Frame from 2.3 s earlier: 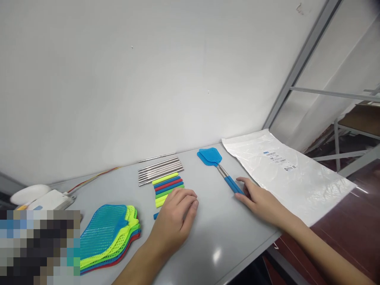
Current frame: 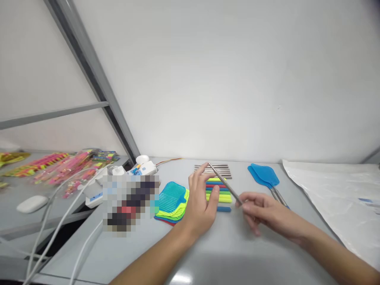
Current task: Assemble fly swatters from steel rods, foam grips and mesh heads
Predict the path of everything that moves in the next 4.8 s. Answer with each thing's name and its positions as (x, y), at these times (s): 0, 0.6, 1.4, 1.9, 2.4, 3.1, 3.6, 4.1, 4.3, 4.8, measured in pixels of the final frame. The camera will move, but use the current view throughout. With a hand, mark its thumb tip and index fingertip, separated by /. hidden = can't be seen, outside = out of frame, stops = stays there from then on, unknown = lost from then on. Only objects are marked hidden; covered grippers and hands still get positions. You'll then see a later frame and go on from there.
telescopic steel rod: (225, 184) (263, 184) (263, 198) (267, 193) (269, 193) (254, 201) (243, 200) (228, 214) (230, 214) (233, 219)
blue foam grip: (222, 209) (224, 206) (227, 210) (224, 211) (231, 215) (226, 214) (222, 209) (207, 210) (212, 213) (217, 218)
left hand: (216, 188)/(218, 177) (219, 204)/(216, 205) (224, 215)/(229, 210) (230, 212)/(228, 218) (235, 219)/(236, 223) (234, 215)/(233, 221) (220, 192)/(226, 200) (187, 170)/(209, 183) (191, 174)/(216, 190) (201, 182)/(224, 200)
right hand: (241, 203)/(239, 208) (243, 198)/(238, 199) (235, 204)/(231, 206) (244, 205)/(239, 207) (242, 207)/(239, 210) (267, 187)/(255, 195) (248, 190)/(241, 200) (237, 218)/(229, 217) (236, 221)/(229, 222) (235, 225)/(230, 230)

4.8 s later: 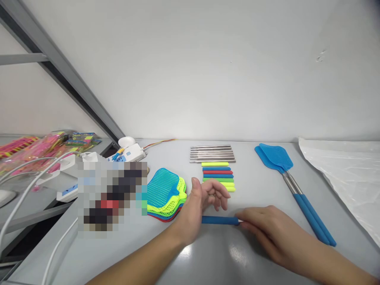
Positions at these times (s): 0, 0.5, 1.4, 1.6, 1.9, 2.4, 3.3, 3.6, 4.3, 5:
telescopic steel rod: (240, 221) (247, 210) (224, 191) (224, 193) (225, 192) (220, 181) (226, 186) (236, 194) (230, 191) (233, 194)
blue foam grip: (219, 220) (232, 216) (213, 229) (213, 229) (213, 229) (205, 236) (204, 240) (207, 246) (203, 248) (216, 244)
blue mesh swatter head: (162, 188) (162, 188) (158, 193) (155, 195) (158, 188) (244, 127) (244, 151) (256, 158) (248, 157) (256, 154)
left hand: (196, 176)/(229, 199) (243, 217)/(241, 214) (228, 206)/(228, 206) (229, 203)/(228, 205) (228, 202)/(228, 204) (222, 188)/(220, 208) (227, 193)/(224, 216) (233, 200)/(226, 222) (232, 196)/(224, 218) (233, 199)/(229, 224)
right hand: (243, 227)/(236, 232) (249, 213)/(241, 207) (162, 184)/(178, 178) (160, 184)/(178, 181) (165, 178)/(176, 176) (252, 134)/(251, 139) (253, 161)/(255, 165) (252, 163)/(250, 172) (239, 167)/(252, 184) (235, 178)/(231, 188)

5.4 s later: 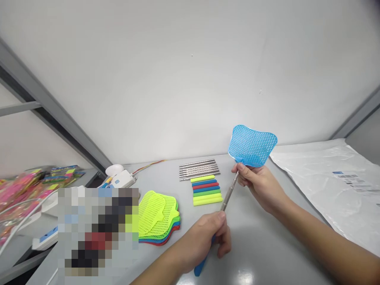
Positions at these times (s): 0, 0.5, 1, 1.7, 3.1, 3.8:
telescopic steel rod: (230, 192) (218, 202) (227, 193) (227, 198) (222, 201) (252, 161)
blue foam grip: (202, 262) (194, 270) (192, 268) hidden (173, 282) (167, 281)
blue mesh swatter head: (252, 146) (234, 164) (251, 148) (262, 139) (279, 119) (325, 70)
left hand: (223, 213)/(219, 236) (214, 205)/(224, 225) (216, 206)/(217, 231) (218, 208)/(218, 232) (214, 208)/(215, 229) (212, 209)/(208, 233)
right hand: (237, 165)/(233, 172) (221, 185)/(219, 194) (236, 167)/(237, 176) (244, 157)/(241, 165) (241, 162)/(241, 166) (233, 181)/(230, 189)

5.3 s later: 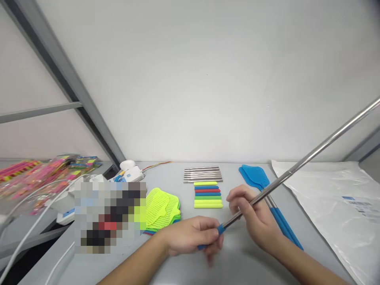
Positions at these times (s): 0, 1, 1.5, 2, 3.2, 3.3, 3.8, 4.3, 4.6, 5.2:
telescopic steel rod: (303, 162) (231, 104) (161, 96) (182, 82) (171, 159) (172, 162) (200, 178) (210, 183) (219, 190) (263, 185)
blue foam grip: (214, 235) (231, 254) (229, 217) (236, 207) hidden hidden hidden hidden hidden hidden
blue mesh swatter head: hidden hidden hidden hidden (42, 78) (23, 86) (139, 145) (164, 158) (186, 170) (247, 164)
left hand: (220, 231)/(219, 246) (212, 213)/(208, 229) (197, 152)/(207, 163) (232, 189)/(241, 195) (192, 168)/(211, 179) (199, 170)/(218, 177) (185, 165)/(201, 174) (170, 161)/(181, 160) (196, 174)/(210, 174) (260, 240)/(261, 233)
right hand: (237, 196)/(230, 202) (216, 224)/(221, 236) (220, 215)/(225, 229) (227, 206)/(224, 213) (225, 204)/(228, 213) (227, 202)/(230, 210) (227, 198)/(232, 205) (228, 197)/(232, 203) (226, 199)/(231, 207) (268, 194)/(270, 202)

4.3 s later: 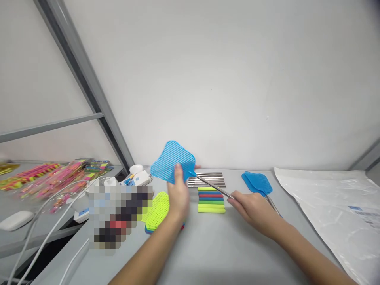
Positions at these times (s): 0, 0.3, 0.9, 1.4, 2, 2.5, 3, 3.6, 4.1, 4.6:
telescopic steel rod: (214, 187) (222, 194) (265, 191) (257, 202) (260, 201) (259, 197) (254, 197) (249, 196) stops
blue foam grip: hidden hidden hidden hidden (274, 231) (275, 229) (272, 229) (267, 228) (267, 237) (267, 237)
blue mesh swatter head: (173, 162) (192, 174) (249, 170) (242, 181) (252, 179) (248, 178) (246, 178) (240, 178) (236, 180) (236, 180)
assembled blue fly swatter: (271, 203) (271, 203) (271, 203) (271, 203) (275, 203) (272, 201) (268, 200) (260, 197) stops
assembled blue fly swatter: (274, 204) (274, 204) (274, 204) (274, 204) (280, 204) (280, 200) (280, 200) (273, 198) (273, 200) (261, 202)
left hand: (178, 165)/(187, 164) (201, 177)/(214, 179) (261, 243)/(263, 237) (255, 236)/(257, 241) (264, 235)/(270, 216) (276, 233)/(272, 216) (274, 233)/(271, 214) (271, 233)/(264, 208) (268, 233)/(262, 207) (205, 209)/(203, 201)
right hand: (230, 201)/(235, 207) (229, 203)/(234, 211) (269, 200)/(272, 208) (268, 204)/(270, 208) (274, 210)/(280, 218) (277, 208)/(279, 215) (278, 209)/(279, 213) (272, 206)/(273, 211) (270, 207)/(274, 213) (250, 207)/(255, 212)

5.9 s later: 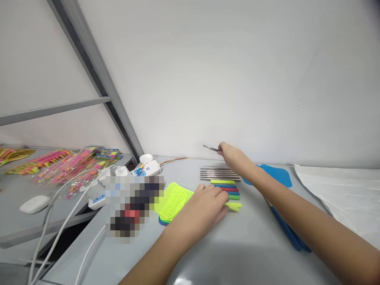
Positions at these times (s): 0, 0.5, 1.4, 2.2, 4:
telescopic steel rod: (215, 150) (308, 186) (270, 201) (268, 212) hidden
neon yellow foam grip: (233, 207) (256, 223) (251, 224) (252, 230) (235, 242)
neon yellow mesh swatter head: (173, 199) (173, 199) (173, 199) (173, 199) (179, 179)
left hand: (226, 208)/(224, 208) (265, 234)/(261, 228) (261, 236)/(251, 235) (260, 241)/(258, 237) (246, 220)/(248, 222)
right hand: (221, 152)/(219, 152) (293, 168)/(297, 190) (253, 195)/(246, 197) (251, 199)/(255, 223) (196, 190)/(194, 196)

